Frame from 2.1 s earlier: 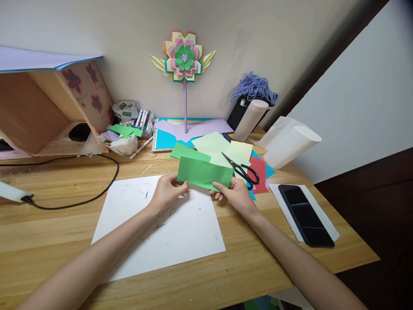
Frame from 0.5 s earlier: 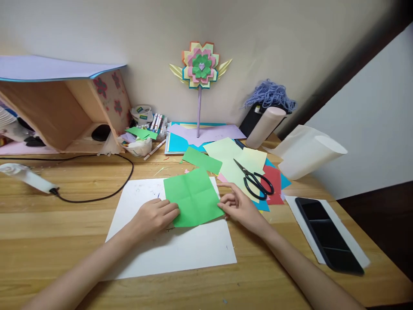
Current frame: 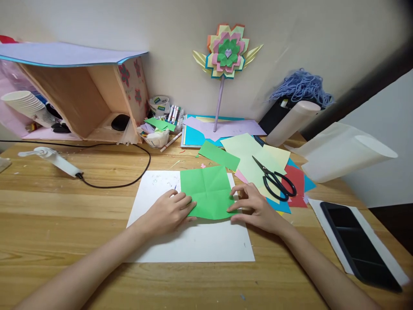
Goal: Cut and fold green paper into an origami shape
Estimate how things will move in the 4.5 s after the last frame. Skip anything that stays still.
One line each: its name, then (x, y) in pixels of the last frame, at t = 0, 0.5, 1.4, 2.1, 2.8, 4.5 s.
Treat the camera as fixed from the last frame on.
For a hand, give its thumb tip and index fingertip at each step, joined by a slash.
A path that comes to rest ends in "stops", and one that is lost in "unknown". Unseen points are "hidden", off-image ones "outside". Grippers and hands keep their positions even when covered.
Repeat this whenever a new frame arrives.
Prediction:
green origami paper: (206, 193) (205, 187) (204, 184) (204, 184) (204, 185) (208, 183)
left hand: (193, 216)/(196, 206) (191, 199)/(189, 202) (197, 208)/(217, 204) (197, 214)/(213, 204) (190, 216)/(204, 206) outside/(217, 288)
right hand: (233, 217)/(229, 212) (226, 193)/(229, 196) (224, 192)/(227, 195) (226, 195)/(223, 194) (227, 210)/(220, 212) (234, 166)/(230, 170)

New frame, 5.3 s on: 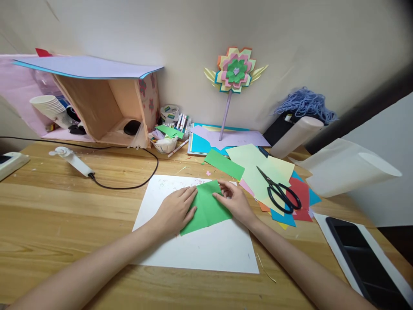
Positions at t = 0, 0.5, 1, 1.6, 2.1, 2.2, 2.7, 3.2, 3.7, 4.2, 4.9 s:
left hand: (196, 207)/(200, 192) (195, 206)/(199, 192) (195, 205)/(201, 190) (194, 206)/(200, 192) (200, 213)/(202, 193) (201, 216)/(203, 195) (200, 226)/(208, 204) (196, 215)/(206, 207) (195, 217)/(205, 208) (193, 199)/(192, 198) (189, 197)/(180, 190)
right hand: (217, 194)/(215, 185) (216, 203)/(202, 196) (215, 204)/(202, 197) (215, 205)/(201, 199) (218, 209)/(205, 197) (220, 211)/(208, 201) (231, 200)/(235, 212) (212, 206)/(201, 197) (219, 211)/(220, 217) (208, 208)/(202, 200) (212, 206)/(203, 202)

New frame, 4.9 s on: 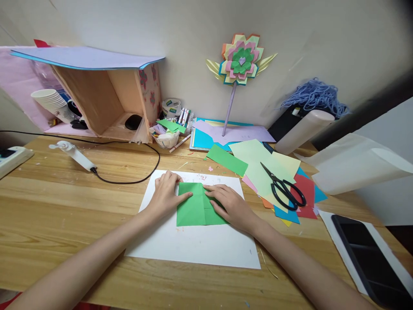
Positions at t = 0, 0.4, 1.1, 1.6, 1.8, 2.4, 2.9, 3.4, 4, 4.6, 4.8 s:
green origami paper: (199, 206) (201, 208) (203, 209) (203, 210) (203, 210) (201, 207) (200, 210) (201, 209) (207, 197) stops
left hand: (191, 192)/(182, 185) (189, 198)/(203, 187) (192, 203)/(202, 193) (185, 208)/(201, 193) (186, 209)/(202, 194) (197, 208)/(188, 219) (194, 197)/(190, 194) (200, 203)/(191, 195) (194, 205)/(206, 201) (199, 201)/(196, 207) (198, 199)/(193, 205)
right hand: (214, 202)/(205, 198) (215, 203)/(205, 197) (213, 202)/(201, 186) (208, 197)/(201, 191) (208, 198)/(200, 192) (208, 199)/(200, 190) (206, 200)/(198, 187) (207, 200)/(202, 183) (216, 217)/(210, 218) (212, 201)/(216, 205) (210, 201)/(218, 203)

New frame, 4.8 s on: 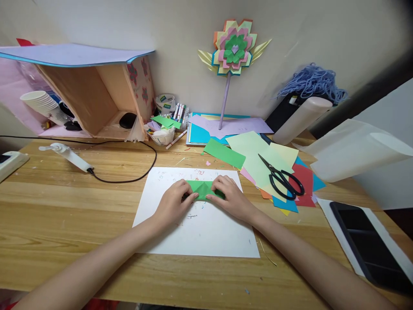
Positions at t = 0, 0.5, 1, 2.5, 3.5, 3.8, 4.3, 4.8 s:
left hand: (196, 194)/(190, 200) (195, 192)/(187, 198) (196, 193)/(186, 197) (194, 197)/(207, 186) (189, 197)/(206, 189) (197, 197)/(206, 187) (197, 197)/(206, 189) (202, 203)/(209, 186)
right hand: (208, 195)/(216, 197) (209, 191)/(218, 197) (209, 190)/(217, 196) (215, 200)/(205, 203) (224, 204)/(213, 202) (212, 208)/(202, 202) (214, 206)/(215, 206) (214, 199)/(210, 196)

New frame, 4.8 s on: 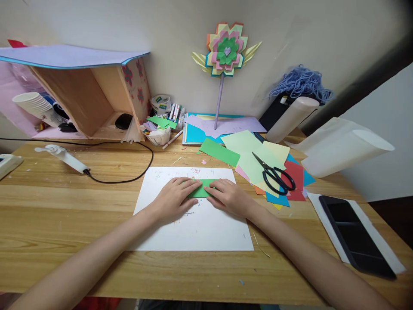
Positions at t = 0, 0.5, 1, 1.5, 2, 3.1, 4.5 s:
green origami paper: (203, 189) (196, 201) (194, 200) (196, 206) stops
left hand: (198, 200)/(205, 184) (196, 189)/(198, 190) (193, 190)/(195, 190) (198, 195)/(198, 196) (199, 194)/(197, 199) (199, 195)/(197, 197) (197, 187)/(197, 194)
right hand: (210, 197)/(206, 194) (205, 183)/(199, 186) (208, 191)/(199, 186) (204, 192)/(203, 194) (204, 191)/(205, 197) (201, 197)/(212, 199) (200, 191)/(206, 194)

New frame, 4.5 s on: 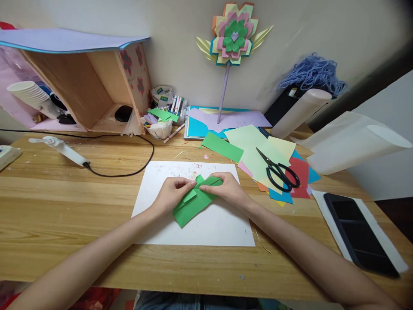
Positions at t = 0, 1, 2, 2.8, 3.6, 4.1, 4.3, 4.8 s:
green origami paper: (196, 199) (197, 190) (205, 180) (210, 180) stops
left hand: (198, 183)/(198, 190) (194, 179)/(191, 180) (201, 179)/(196, 180) (200, 176)/(197, 176) stops
right hand: (202, 187)/(208, 189) (205, 184)/(202, 175) (199, 172)/(203, 176) (204, 165)/(203, 172) (204, 166)/(202, 174) (199, 172)/(201, 174) stops

